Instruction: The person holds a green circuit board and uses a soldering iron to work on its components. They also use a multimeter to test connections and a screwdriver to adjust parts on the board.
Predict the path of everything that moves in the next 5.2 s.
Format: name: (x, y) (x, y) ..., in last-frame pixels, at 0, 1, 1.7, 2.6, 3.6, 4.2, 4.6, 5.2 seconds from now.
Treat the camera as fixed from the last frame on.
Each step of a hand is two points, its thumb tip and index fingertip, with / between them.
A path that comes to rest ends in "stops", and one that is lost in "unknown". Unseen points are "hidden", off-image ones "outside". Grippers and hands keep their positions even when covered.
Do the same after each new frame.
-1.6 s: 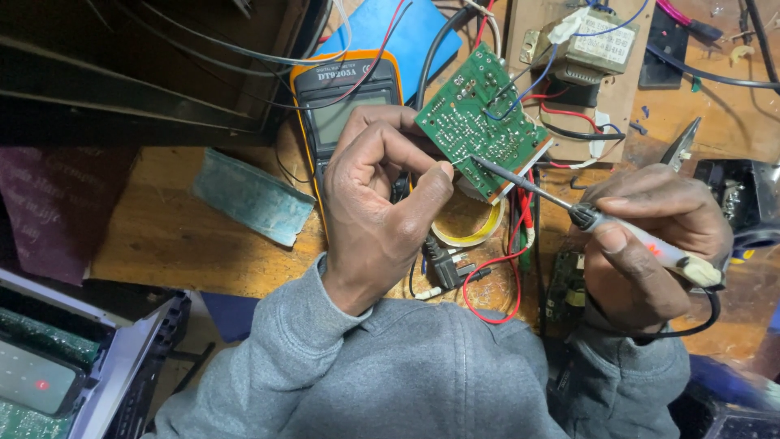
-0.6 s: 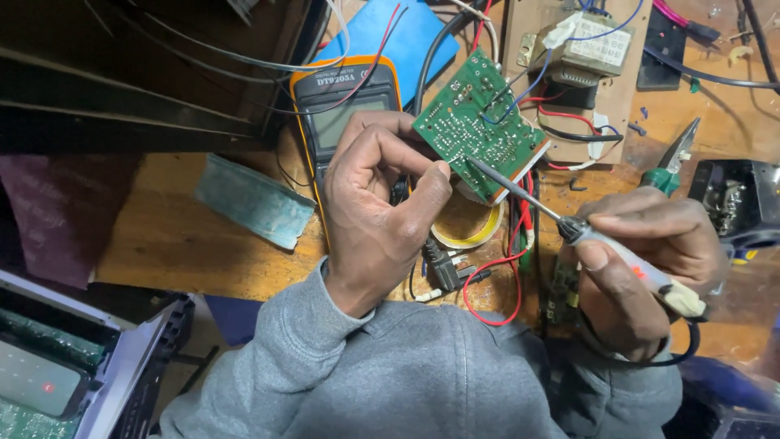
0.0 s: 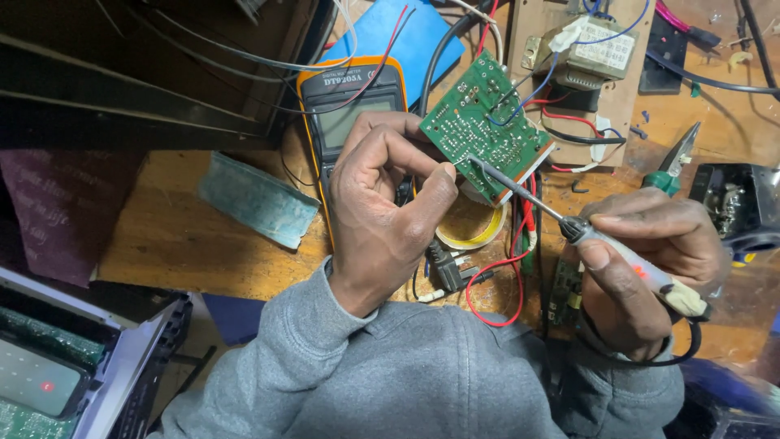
soldering iron: (576, 230) (741, 215) (604, 206) (576, 207) (573, 206) (570, 207) (569, 208) (640, 227)
short piece of solder wire: (461, 161) (459, 162) (449, 151) (439, 159) stops
left hand: (448, 167)/(437, 182) (440, 167)/(430, 183) (433, 161)/(419, 170) (426, 163)/(414, 178) stops
right hand: (593, 248)/(617, 227) (771, 254)/(752, 226) (635, 223)/(644, 194) (607, 221)/(611, 199) (603, 216)/(611, 197) (600, 217)/(610, 198) (598, 214)/(610, 199) (673, 242)/(666, 224)

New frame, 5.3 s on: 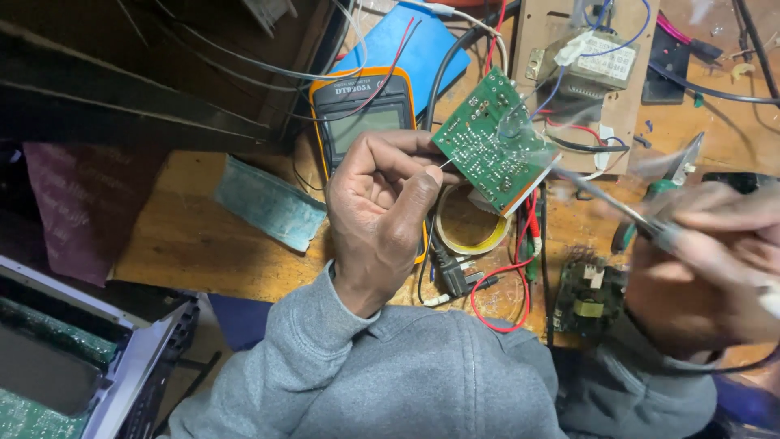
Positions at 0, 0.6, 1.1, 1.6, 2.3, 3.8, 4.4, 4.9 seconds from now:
green circuit board with heatsink: (495, 140) (509, 138) (509, 135) (504, 136) (520, 124) (524, 114) (513, 114) (510, 119)
soldering iron: (664, 233) (627, 224) (617, 219) (760, 209) (631, 170) (631, 178) (652, 166) (751, 187)
short piece of solder wire: (447, 162) (465, 168) (472, 175) (467, 170) (483, 141) (487, 131) (480, 126) (477, 129)
left hand: (434, 169)/(423, 181) (453, 173)/(434, 188) (457, 180)/(443, 191) (455, 177)/(439, 188) (471, 152)/(451, 159) (476, 139)/(462, 147) (471, 135)/(459, 144) (466, 137)/(450, 149)
right hand: (709, 251)/(689, 247) (648, 245)/(659, 216) (639, 231)/(645, 210) outside/(767, 221) (478, 209)/(568, 176) (471, 203)/(568, 177) (565, 213)/(605, 163) outside/(770, 158)

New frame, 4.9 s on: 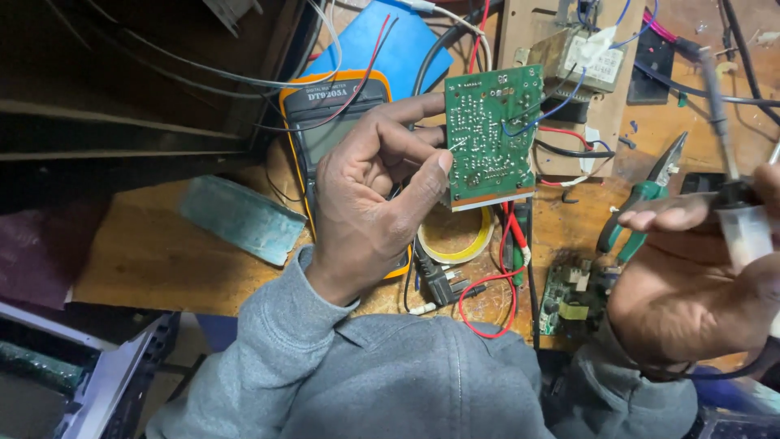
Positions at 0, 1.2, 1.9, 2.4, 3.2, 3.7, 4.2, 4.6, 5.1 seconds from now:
green circuit board with heatsink: (492, 137) (486, 137) (484, 136) (490, 139) (502, 143) (486, 149) (457, 143) (486, 138) (512, 146)
soldering iron: (736, 201) (575, 221) (575, 215) (585, 219) (590, 225) (737, 230) (689, 230) (659, 266) (599, 249)
short piece of solder wire: (457, 146) (444, 145) (442, 144) (447, 146) (471, 130) hidden hidden hidden hidden
left hand: (446, 155)/(429, 168) (437, 154)/(423, 169) (434, 152)/(418, 171) (441, 154)/(428, 168) (461, 136)/(445, 144) (439, 126)/(430, 134) (466, 213)/(417, 196) (464, 195)/(437, 175) (453, 179)/(456, 145)
right hand: (773, 264)/(754, 170) (602, 233)/(604, 206) (607, 225)/(603, 199) (613, 227)/(606, 206) (616, 232)/(603, 209) (754, 279)/(737, 241) (717, 256)/(716, 221) (677, 309)/(687, 258) (623, 279)/(637, 236)

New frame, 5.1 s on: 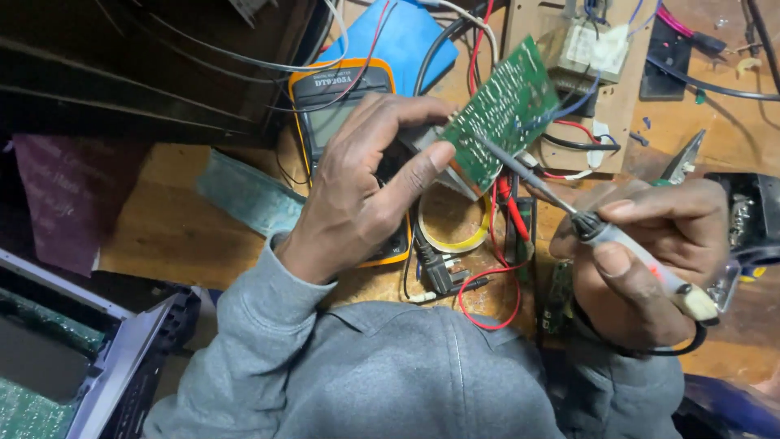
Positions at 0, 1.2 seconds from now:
soldering iron: (590, 227) (560, 206)
right hand: (612, 254)/(630, 215) (581, 226)/(594, 200)

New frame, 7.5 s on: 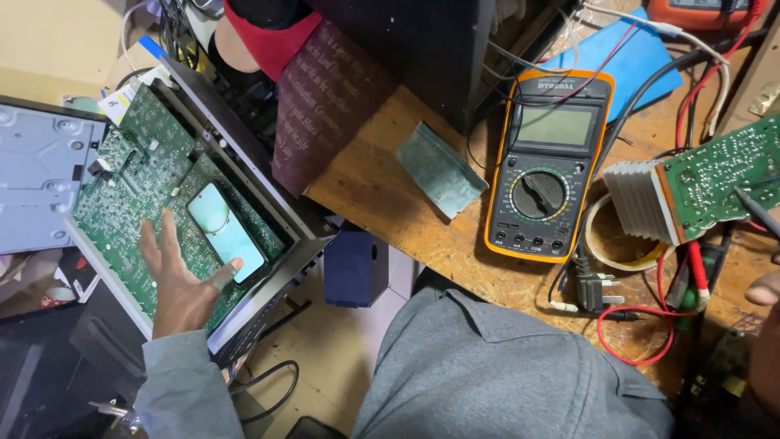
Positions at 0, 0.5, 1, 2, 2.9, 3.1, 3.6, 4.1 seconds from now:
left hand: (244, 259)/(161, 207) (192, 229)/(112, 204) (283, 211)/(292, 217) (692, 167)/(677, 168) (675, 186)/(670, 194) (666, 185)/(662, 196) (658, 187)/(658, 195) (659, 188)/(656, 196)

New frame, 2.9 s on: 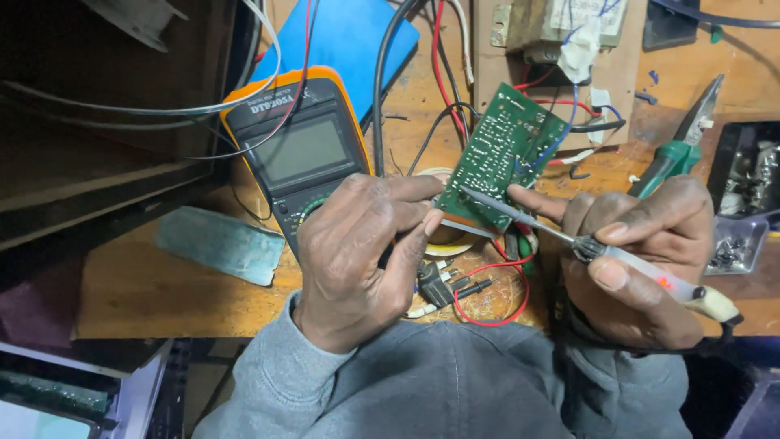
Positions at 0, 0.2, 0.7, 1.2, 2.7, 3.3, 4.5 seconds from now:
soldering iron: (589, 249) (586, 242) (579, 238) (581, 237) (689, 263) (601, 247) (599, 228)
left hand: (433, 210)/(433, 220) (428, 207)/(429, 220) (424, 206)/(427, 217) (424, 209)/(425, 220) (420, 221)/(420, 233) (432, 219)/(428, 231) (424, 215)/(421, 228)
right hand: (614, 263)/(627, 236) (611, 257)/(620, 227) (604, 250)/(615, 222) (601, 248)/(612, 220) (715, 291)/(714, 262) (624, 266)/(634, 236) (624, 244)/(631, 216)

